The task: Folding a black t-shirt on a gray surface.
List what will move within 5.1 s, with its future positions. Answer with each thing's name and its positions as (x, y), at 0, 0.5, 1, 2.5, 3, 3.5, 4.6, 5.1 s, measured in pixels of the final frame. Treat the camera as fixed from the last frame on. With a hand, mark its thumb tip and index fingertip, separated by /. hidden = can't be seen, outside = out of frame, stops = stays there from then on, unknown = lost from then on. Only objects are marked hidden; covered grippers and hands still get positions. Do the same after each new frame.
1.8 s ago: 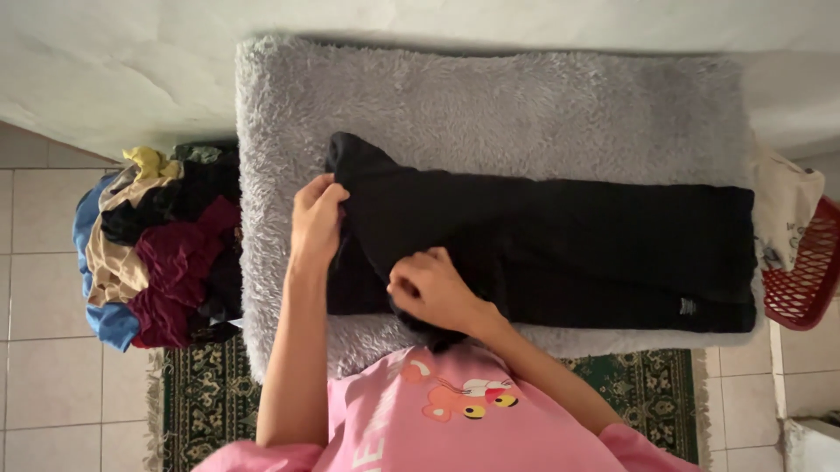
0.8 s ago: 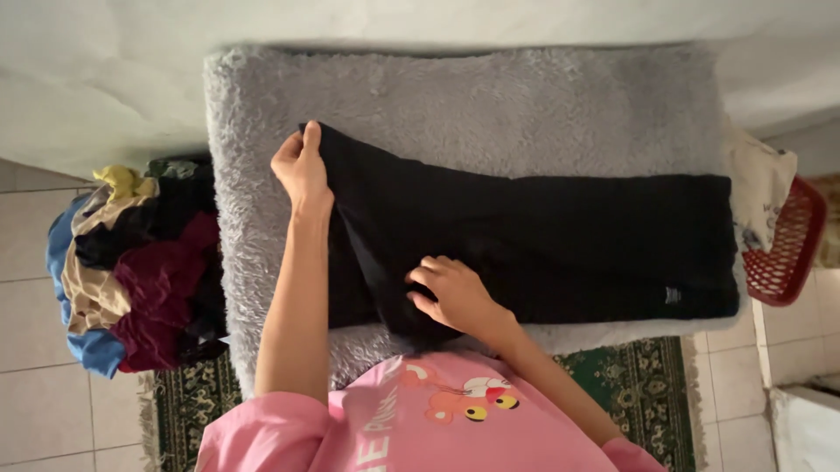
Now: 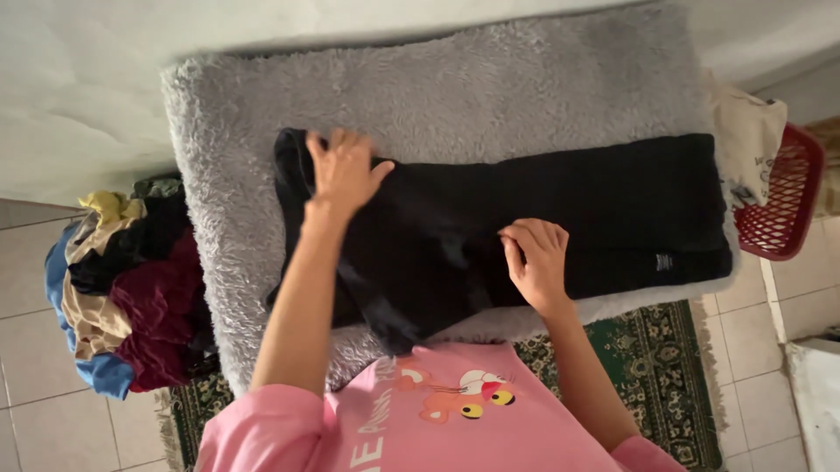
black t-shirt: (493, 233) (489, 232) (492, 229) (500, 220) (513, 214) (495, 221) (478, 221) (488, 218)
left hand: (385, 163)/(372, 153) (386, 173)/(372, 155) (411, 347)/(415, 316) (343, 174)/(331, 169) (339, 186)/(319, 173) (328, 171)/(302, 157) (299, 233)/(285, 233) (305, 130)/(301, 144)
right hand: (505, 237)/(505, 233) (485, 253)/(498, 207) (492, 293)/(462, 274) (444, 193)/(440, 177) (455, 197)/(467, 166) (394, 177)/(390, 158) (314, 232)/(297, 193) (341, 238)/(319, 212)

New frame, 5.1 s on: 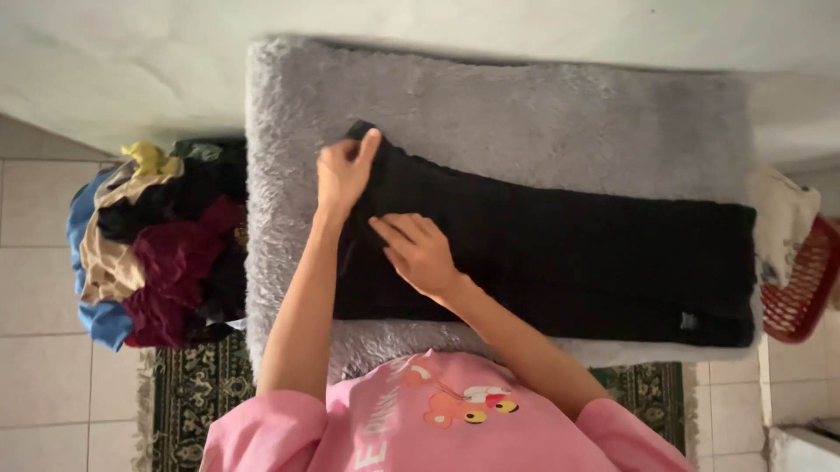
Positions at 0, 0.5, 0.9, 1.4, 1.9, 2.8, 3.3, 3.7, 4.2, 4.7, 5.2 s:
black t-shirt: (535, 260) (540, 259) (517, 258) (494, 263) (488, 260) (488, 260) (408, 259) (422, 260) (368, 249) (345, 245) (342, 247)
left hand: (373, 136)/(364, 148) (356, 140)/(349, 129) (365, 151)/(364, 130) (443, 199)/(447, 185) (473, 264)/(482, 208) (536, 359)/(559, 315) (566, 307)/(565, 260) (558, 300)/(555, 262) (447, 252)/(447, 243) (400, 266)/(387, 216) (400, 259)/(398, 218)
right hand: (388, 249)/(375, 220) (410, 262)/(412, 225) (522, 188)/(533, 166) (493, 221)/(504, 189) (506, 249)/(523, 211) (612, 280)/(664, 257) (613, 285)/(646, 277) (627, 283)/(635, 249) (492, 287)/(493, 243) (490, 295)/(491, 257) (489, 257)/(507, 216)

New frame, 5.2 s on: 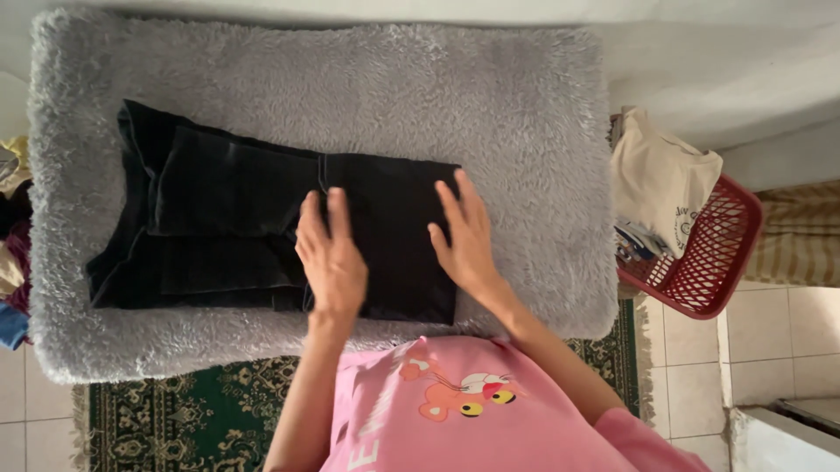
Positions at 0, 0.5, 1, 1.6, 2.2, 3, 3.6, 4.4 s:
black t-shirt: (278, 227) (279, 226) (279, 226) (279, 226) (275, 233) (294, 210) (330, 188) (317, 202)
left hand: (340, 235)/(332, 191) (392, 245)/(371, 207) (396, 214)/(385, 175) (389, 209)/(367, 171) (397, 253)/(369, 211) (349, 214)/(370, 199) (332, 199)/(340, 196) (242, 199)/(226, 179)
right hand: (433, 226)/(447, 183) (394, 202)/(412, 157) (405, 263)/(406, 220) (412, 285)/(407, 244) (423, 244)/(437, 202) (372, 242)/(384, 179) (331, 253)/(329, 209) (347, 250)/(341, 214)

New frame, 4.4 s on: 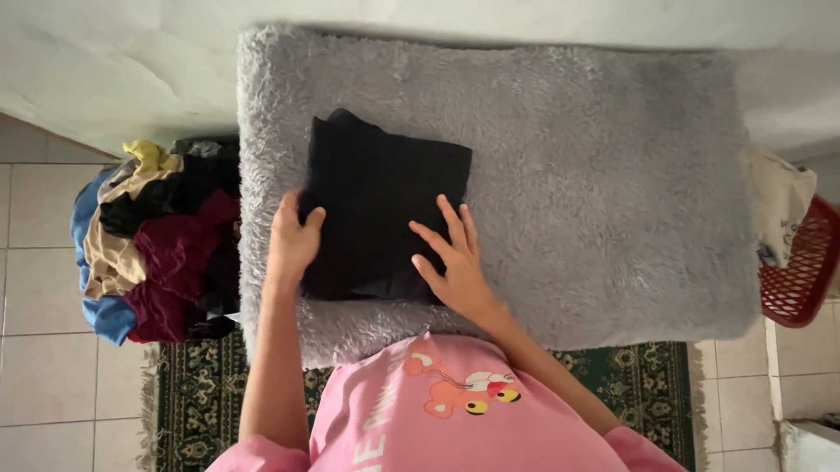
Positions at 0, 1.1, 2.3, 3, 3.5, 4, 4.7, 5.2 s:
black t-shirt: (385, 212) (395, 209) (425, 222) (432, 222) (435, 223) (435, 222) (440, 226) (432, 221)
left hand: (318, 208)/(304, 189) (373, 219)/(387, 205) (383, 277)/(365, 285) (379, 287)/(362, 286) (398, 303)/(385, 282) (369, 290)/(371, 282) (434, 276)/(400, 228) (425, 305)/(430, 246)
right hand: (416, 261)/(413, 227) (453, 297)/(435, 235) (421, 232)/(420, 206) (462, 209)/(467, 183) (498, 283)/(525, 257) (523, 268)/(530, 264) (476, 258)/(479, 229) (500, 173)/(513, 168)

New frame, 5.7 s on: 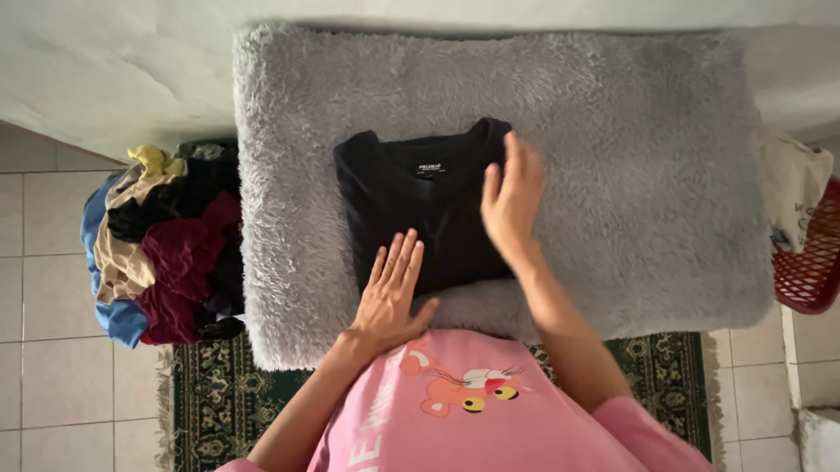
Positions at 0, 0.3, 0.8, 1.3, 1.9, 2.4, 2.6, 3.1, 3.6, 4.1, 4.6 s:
left hand: (432, 298)/(417, 240) (432, 275)/(408, 229) (395, 306)/(398, 287) (385, 314)/(392, 294) (361, 304)/(371, 293) (380, 275)/(366, 260) (373, 276)/(356, 260) (429, 256)/(401, 213) (420, 191)/(382, 144) (417, 198)/(385, 156) (418, 266)/(395, 221)
right hand: (493, 165)/(511, 135) (438, 252)/(446, 215) (445, 300)/(442, 266) (475, 286)/(450, 248) (504, 279)/(477, 233) (509, 265)/(516, 261) (519, 261)/(521, 255) (458, 246)/(481, 204) (451, 173)/(477, 132) (422, 200)/(448, 154) (444, 259)/(447, 217)

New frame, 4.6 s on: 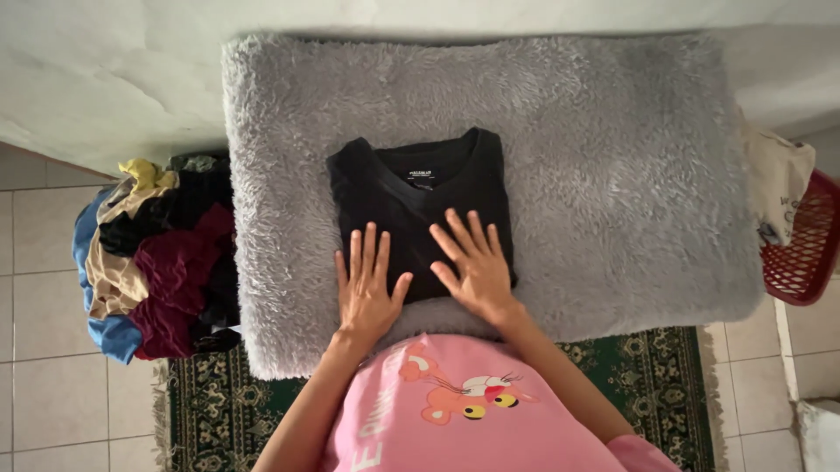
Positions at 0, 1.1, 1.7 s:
black t-shirt: (423, 220) (428, 227) (447, 206)
left hand: (408, 276)/(384, 231) (359, 217)/(349, 206) (395, 219)/(373, 176)
right hand: (434, 267)/(435, 226) (494, 214)/(495, 204) (507, 220)/(516, 185)

